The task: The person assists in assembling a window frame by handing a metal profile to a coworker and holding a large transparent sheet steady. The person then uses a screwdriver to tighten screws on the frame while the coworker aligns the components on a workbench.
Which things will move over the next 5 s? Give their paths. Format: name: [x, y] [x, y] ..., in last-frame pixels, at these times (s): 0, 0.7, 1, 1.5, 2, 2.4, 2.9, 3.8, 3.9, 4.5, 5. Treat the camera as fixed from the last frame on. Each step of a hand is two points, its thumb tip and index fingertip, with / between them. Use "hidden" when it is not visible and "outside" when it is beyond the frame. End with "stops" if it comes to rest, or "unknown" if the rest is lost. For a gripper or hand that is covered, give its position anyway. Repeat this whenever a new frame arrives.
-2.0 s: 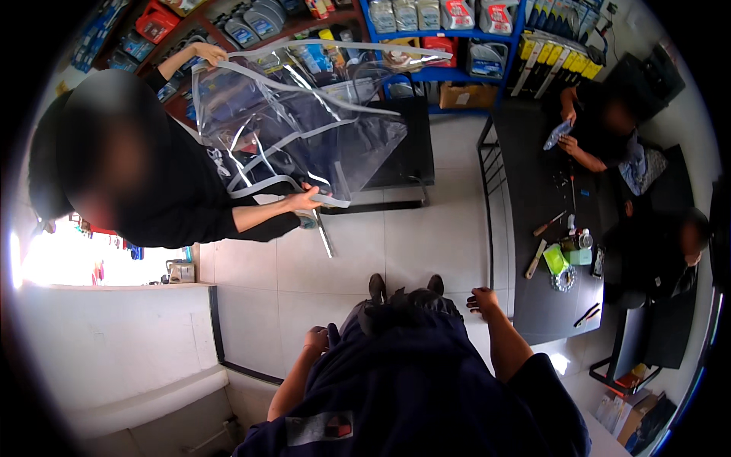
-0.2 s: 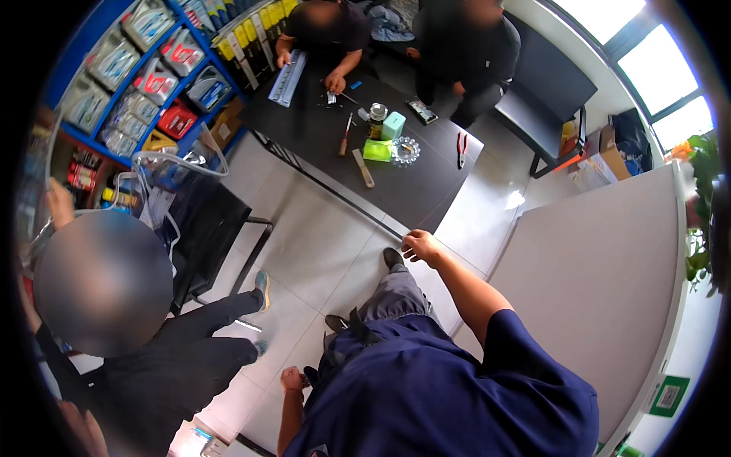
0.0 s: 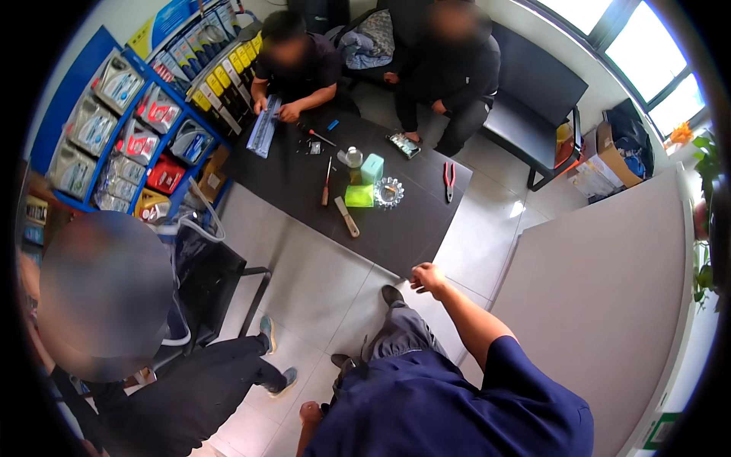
left hand: [318, 403]/[318, 403] [339, 399]/[337, 397] [348, 404]/[345, 403] [332, 394]/[331, 393] [317, 388]/[317, 390] [291, 359]/[295, 359] [329, 391]/[336, 391] [329, 382]/[330, 382] [325, 376]/[325, 375] [311, 379]/[313, 381] [290, 348]/[290, 348]
right hand: [411, 268]/[410, 272] [397, 227]/[395, 230] [388, 212]/[387, 217] [263, 86]/[268, 92] [304, 190]/[304, 189] [255, 80]/[254, 84] [228, 158]/[228, 162] [295, 190]/[294, 192] [303, 190]/[303, 193] [336, 213]/[335, 216] [338, 203]/[337, 208]

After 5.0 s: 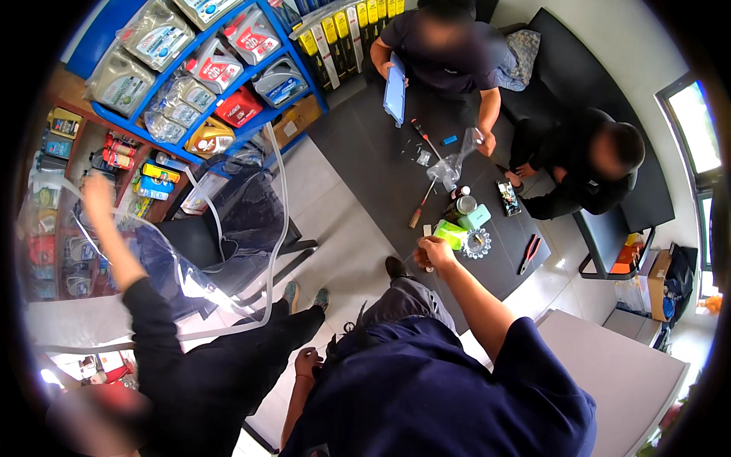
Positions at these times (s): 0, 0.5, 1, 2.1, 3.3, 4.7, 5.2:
grey and blue cloth: outside outside outside outside [242, 270] [300, 284] [301, 283]
left hand: [312, 351]/[311, 348] [296, 317]/[293, 311] [279, 227]/[276, 223] [258, 177]/[258, 180] [247, 273]/[240, 260] [302, 295]/[291, 280] [304, 295]/[295, 283]
right hand: [417, 239]/[413, 241] [360, 165]/[358, 168] [336, 53]/[336, 56] outside [250, 252]/[250, 258] [304, 265]/[297, 272] [307, 265]/[301, 273]

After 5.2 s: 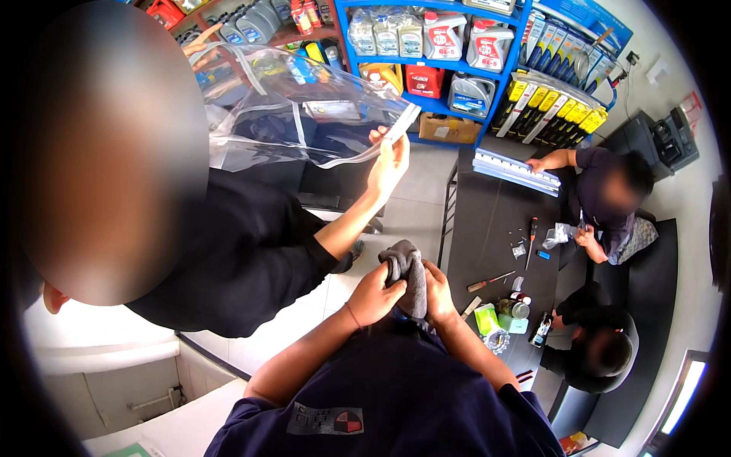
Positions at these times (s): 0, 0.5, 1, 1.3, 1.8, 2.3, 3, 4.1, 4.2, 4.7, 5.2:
grey and blue cloth: [405, 272] [396, 275] [407, 274] [422, 256] [436, 191] [411, 193] [456, 226] [449, 358] [425, 336] [468, 348] [475, 332]
left hand: [403, 284]/[402, 268] [394, 286]/[393, 270] [404, 285]/[402, 269] [429, 295]/[433, 271] [327, 314]/[322, 300] [312, 367]/[310, 365] [312, 329]/[310, 324] [299, 327]/[298, 330] [286, 315]/[287, 317] [294, 314]/[292, 307] [307, 318]/[310, 314]
right hand: [422, 264]/[407, 264] [411, 266]/[397, 265] [423, 263]/[399, 257] [456, 249]/[433, 240] [473, 151]/[446, 142] [448, 139]/[421, 140] [493, 194]/[474, 174] [493, 350]/[479, 331] [479, 349]/[470, 326] [508, 338]/[496, 330] [513, 323]/[493, 312]

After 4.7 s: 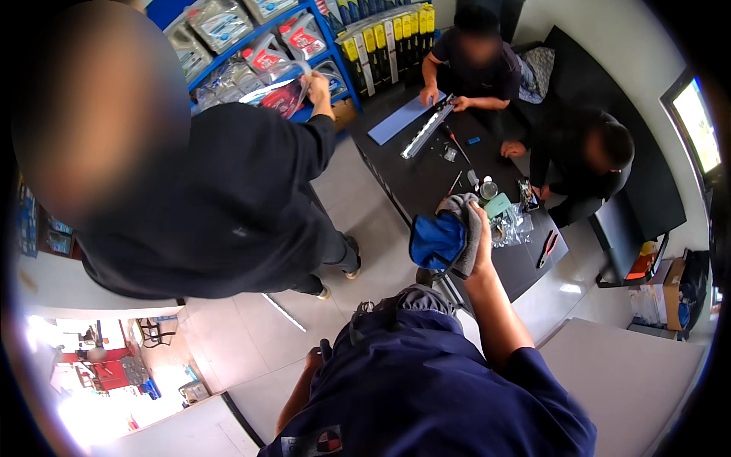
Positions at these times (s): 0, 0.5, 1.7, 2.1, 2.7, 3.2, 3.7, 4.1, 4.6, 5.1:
grey and blue cloth: [447, 238] [443, 224] [463, 199] [431, 192] [369, 209] [380, 219] [377, 214] [360, 210] [310, 201] [254, 194]
transparent plastic sheet with grey trim: [260, 91] [260, 91] [260, 91] [260, 91] [260, 91] [260, 91] [260, 91] [260, 91] [260, 91] [238, 157]
left hand: [327, 353]/[322, 350] [332, 342]/[332, 338] [415, 249]/[412, 237] [405, 215]/[389, 201] [360, 206]/[362, 197] [372, 215]/[369, 206] [367, 208]/[365, 198] [350, 200]/[347, 191] [295, 229]/[273, 216] [236, 215]/[237, 223]
right hand: [469, 200]/[452, 203] [467, 190]/[444, 197] [487, 171]/[466, 166] [453, 162]/[430, 163] [369, 195]/[364, 209] [381, 204]/[375, 205] [401, 207]/[396, 207] [410, 202]/[402, 182] [309, 177]/[302, 183] [258, 199]/[245, 173]

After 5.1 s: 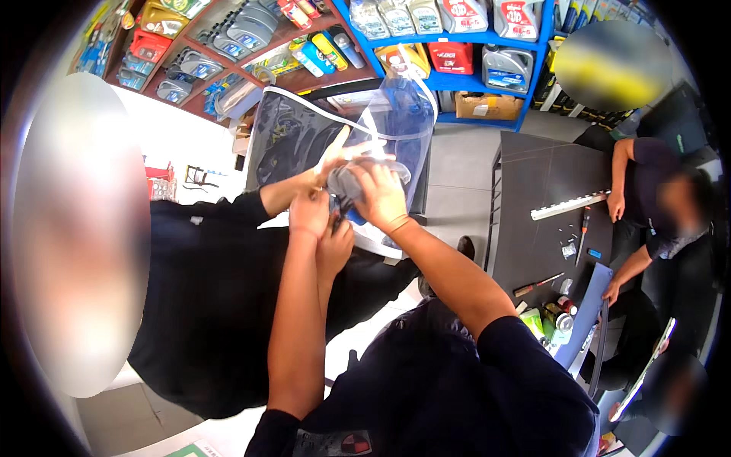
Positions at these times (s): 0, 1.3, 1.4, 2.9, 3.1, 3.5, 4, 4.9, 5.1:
grey and blue cloth: [356, 189] [411, 153] [412, 166] [458, 229] [469, 187] [509, 205] [484, 259] [366, 295] [480, 222]
transparent plastic sheet with grey trim: [360, 149] [364, 119] [366, 118] [414, 161] [407, 160] [407, 168] [408, 166] [396, 196] [386, 213]
left hand: [324, 192]/[321, 196] [397, 127]/[388, 111] [396, 119]/[389, 106] [520, 214]/[516, 209] [523, 202]/[516, 198] [531, 219]/[527, 216] [533, 238]/[530, 229] [503, 291]/[501, 281] [487, 302]/[486, 295]
right hand: [358, 194]/[359, 158] [411, 113]/[405, 113] [410, 115]/[404, 112] [464, 203]/[451, 195] [468, 179]/[463, 171] [499, 184]/[490, 174] [468, 217]/[463, 217] [387, 271]/[375, 253] [485, 228]/[475, 206]

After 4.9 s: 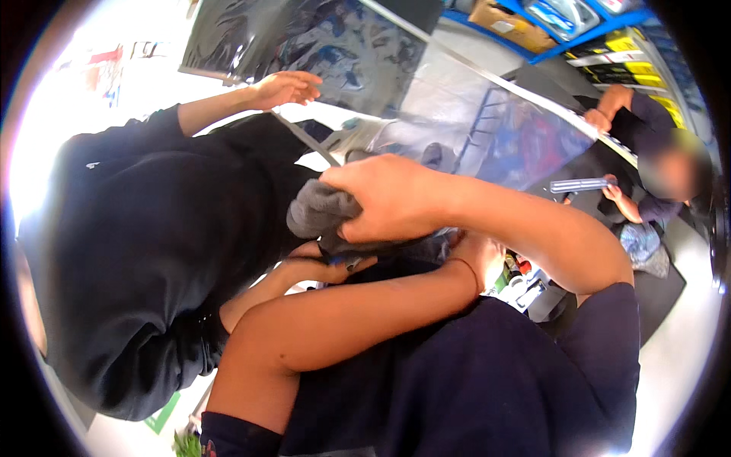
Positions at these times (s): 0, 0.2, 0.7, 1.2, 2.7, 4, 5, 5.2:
grey and blue cloth: [323, 213] [480, 155] [462, 245] [408, 310] [440, 304] stops
transparent plastic sheet with grey trim: [400, 109] [378, 134] [370, 140] [370, 140] hidden hidden hidden hidden
long notched metal profile: [599, 327] [599, 327] [599, 327] [599, 327] [599, 327] [490, 328] [513, 316] [515, 321]
left hand: [488, 257]/[488, 242] [467, 265]/[468, 254] [409, 310]/[419, 281] [403, 350]/[422, 336] [356, 224]/[365, 213] [429, 317]/[439, 310] [510, 411]/[494, 409] [510, 409]/[493, 407]
right hand: [363, 220]/[348, 184] [501, 188]/[497, 153] [481, 298]/[491, 283] [419, 341]/[419, 331] [403, 313]/[403, 310] [457, 328]/[456, 327] [442, 404]/[453, 397] [441, 401]/[454, 396]

